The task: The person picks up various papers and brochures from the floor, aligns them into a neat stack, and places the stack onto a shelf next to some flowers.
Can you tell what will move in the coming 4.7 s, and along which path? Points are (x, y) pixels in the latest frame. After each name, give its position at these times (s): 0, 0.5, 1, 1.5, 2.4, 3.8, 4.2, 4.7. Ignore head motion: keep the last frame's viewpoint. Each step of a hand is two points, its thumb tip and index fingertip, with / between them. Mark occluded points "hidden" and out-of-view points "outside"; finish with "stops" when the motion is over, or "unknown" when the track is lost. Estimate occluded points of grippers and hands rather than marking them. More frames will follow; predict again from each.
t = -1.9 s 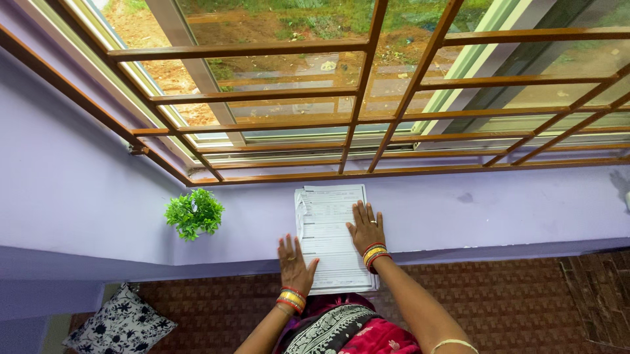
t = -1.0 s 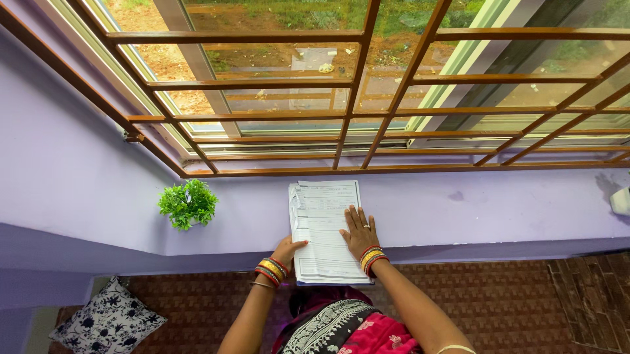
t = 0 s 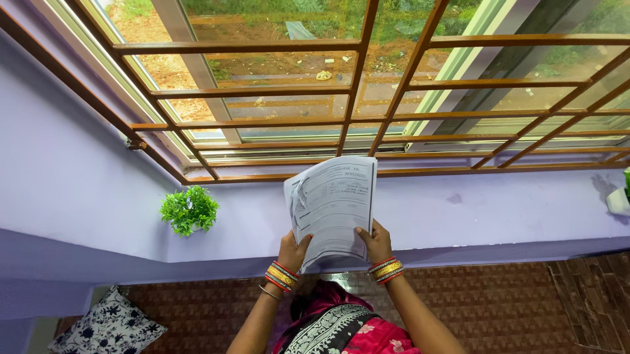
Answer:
stack of white printed forms: (333, 211) (353, 226) (324, 220) (317, 272) outside outside outside outside
left hand: (310, 235)/(308, 226) (313, 239)/(316, 222) (305, 244)/(301, 244) (304, 309)/(297, 296) outside outside outside outside
right hand: (356, 228)/(357, 218) (354, 237)/(358, 251) (349, 243)/(347, 238) (352, 269)/(340, 260) outside outside outside outside

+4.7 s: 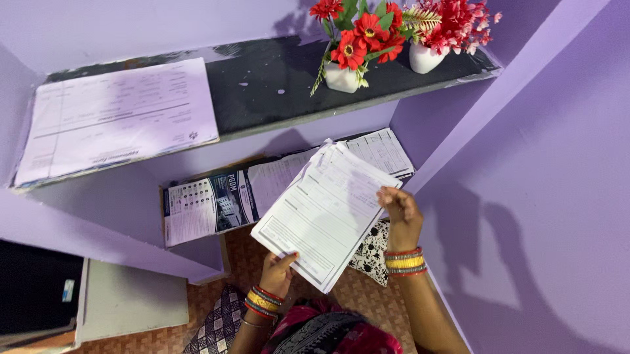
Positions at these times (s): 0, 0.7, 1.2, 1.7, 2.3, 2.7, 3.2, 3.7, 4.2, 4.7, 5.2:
stack of white printed forms: (327, 214) (377, 212) (375, 209) (374, 212) (369, 210) (363, 211) (361, 225) (356, 119) (343, 110) (328, 96) (338, 89)
white vase with pink blossoms: (438, 41) (463, 79) (501, 58) outside stops
white vase with red flowers: (349, 57) (349, 57) (349, 57) (375, 85) (465, 69) (595, 61) stops
left hand: (294, 253)/(295, 246) (337, 241)/(339, 230) (339, 243)/(340, 233) (341, 247)/(342, 236) (335, 248)/(336, 238) (324, 250)/(326, 240) (289, 263)/(295, 247) (267, 178)/(254, 153) (325, 162)/(329, 133) (324, 149)/(310, 129) (336, 142)/(320, 120)
right hand: (389, 197)/(387, 192) (418, 103)/(500, 81) (441, 82)/(511, 62) (323, 115)/(408, 53) (413, 87)/(440, 49) (425, 118)/(475, 73) (402, 247)/(386, 243) (399, 156)/(376, 145) (389, 141)/(371, 129) (397, 139)/(390, 116) (408, 130)/(393, 117)

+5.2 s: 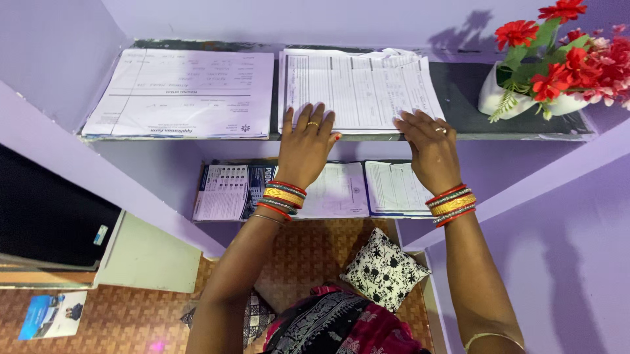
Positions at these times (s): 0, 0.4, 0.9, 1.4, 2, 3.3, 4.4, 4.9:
stack of white printed forms: (358, 91) (366, 85) (397, 74) (397, 74) hidden hidden hidden hidden
left hand: (340, 136)/(330, 113) (345, 136)/(336, 105) (336, 208)/(336, 183) (312, 245)/(316, 241) (318, 261)/(324, 261) outside outside outside
right hand: (409, 139)/(396, 123) (407, 132)/(409, 115) (395, 198)/(413, 177) (347, 258)/(355, 242) (303, 297)/(319, 285) outside outside unknown

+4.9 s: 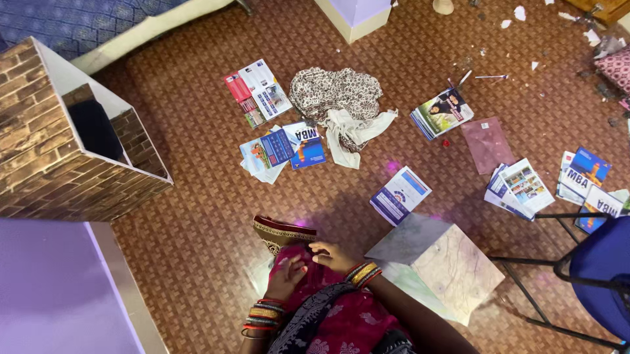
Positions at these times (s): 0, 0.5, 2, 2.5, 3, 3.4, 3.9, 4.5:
bundle of blue brochures and papers: (268, 154) (268, 154) (296, 126) (301, 123) (309, 130) (316, 123) (310, 126) (282, 155)
left hand: (305, 270)/(300, 256) (299, 173)/(297, 169) (284, 109)/(278, 101) (287, 111)/(279, 105) (294, 125)/(289, 122) (298, 121)/(286, 119) (291, 121)/(281, 118) (269, 140)/(263, 138)
right hand: (314, 259)/(310, 246) (314, 169)/(312, 162) (308, 132)/(314, 136) (305, 126)/(311, 124) (316, 124)/(319, 120) (317, 117)/(333, 108) (313, 117)/(315, 114) (270, 92)/(263, 84)

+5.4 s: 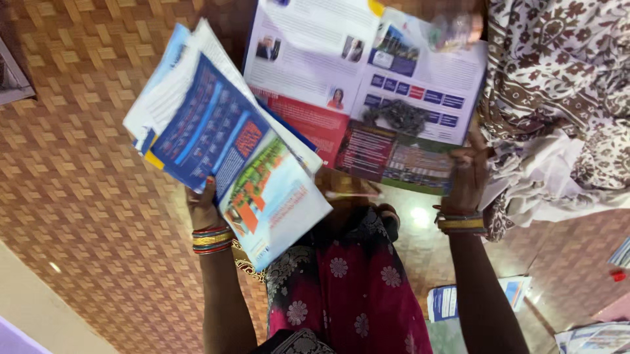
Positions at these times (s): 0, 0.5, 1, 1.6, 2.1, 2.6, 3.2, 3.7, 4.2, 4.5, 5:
bundle of blue brochures and papers: (231, 157) (288, 199) (245, 270) outside hidden hidden hidden hidden hidden hidden hidden
white college booklet with blue spine: (359, 93) (513, 93) hidden hidden hidden hidden hidden hidden hidden hidden hidden
dark grey scrubber: (396, 116) (381, 94) hidden hidden hidden hidden hidden hidden hidden hidden hidden
left hand: (215, 175)/(202, 162) (255, 212)/(246, 202) (244, 266)/(236, 245) outside unknown
right hand: (450, 155)/(449, 155) (486, 182)/(500, 149) unknown

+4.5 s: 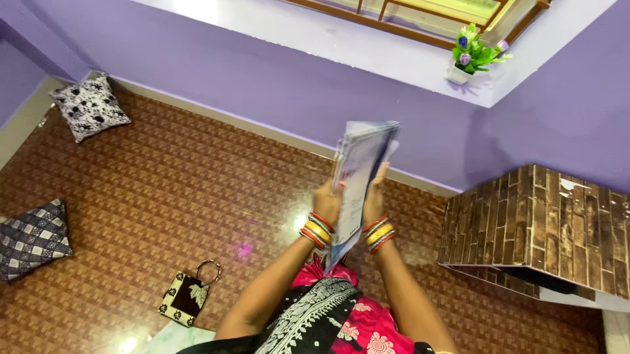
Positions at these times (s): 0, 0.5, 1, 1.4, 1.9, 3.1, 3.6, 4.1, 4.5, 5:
bundle of blue brochures and papers: (356, 187) (375, 167) (311, 110) (283, 96) outside outside (305, 43) (307, 44) (310, 49) (310, 52)
white college booklet with blue spine: (358, 184) (377, 161) (311, 105) (283, 91) (313, 3) (323, 2) (303, 44) (305, 47) (308, 52) (308, 54)
left hand: (336, 184)/(339, 175) (339, 177)/(343, 161) (294, 124)/(293, 115) (250, 83)/(257, 81) outside (296, 10)/(295, 7) (278, 44)/(272, 33) (275, 48)/(275, 39) (276, 51)/(276, 45) (276, 53)/(277, 46)
right hand: (385, 179)/(398, 170) (373, 159)/(385, 152) (343, 111)/(363, 108) (320, 95)/(330, 89) (338, 14)/(343, 18) (345, 16)/(347, 17) (333, 50)/(334, 51) (342, 38)/(343, 41) (340, 49)/(342, 51) (344, 46)/(346, 47)

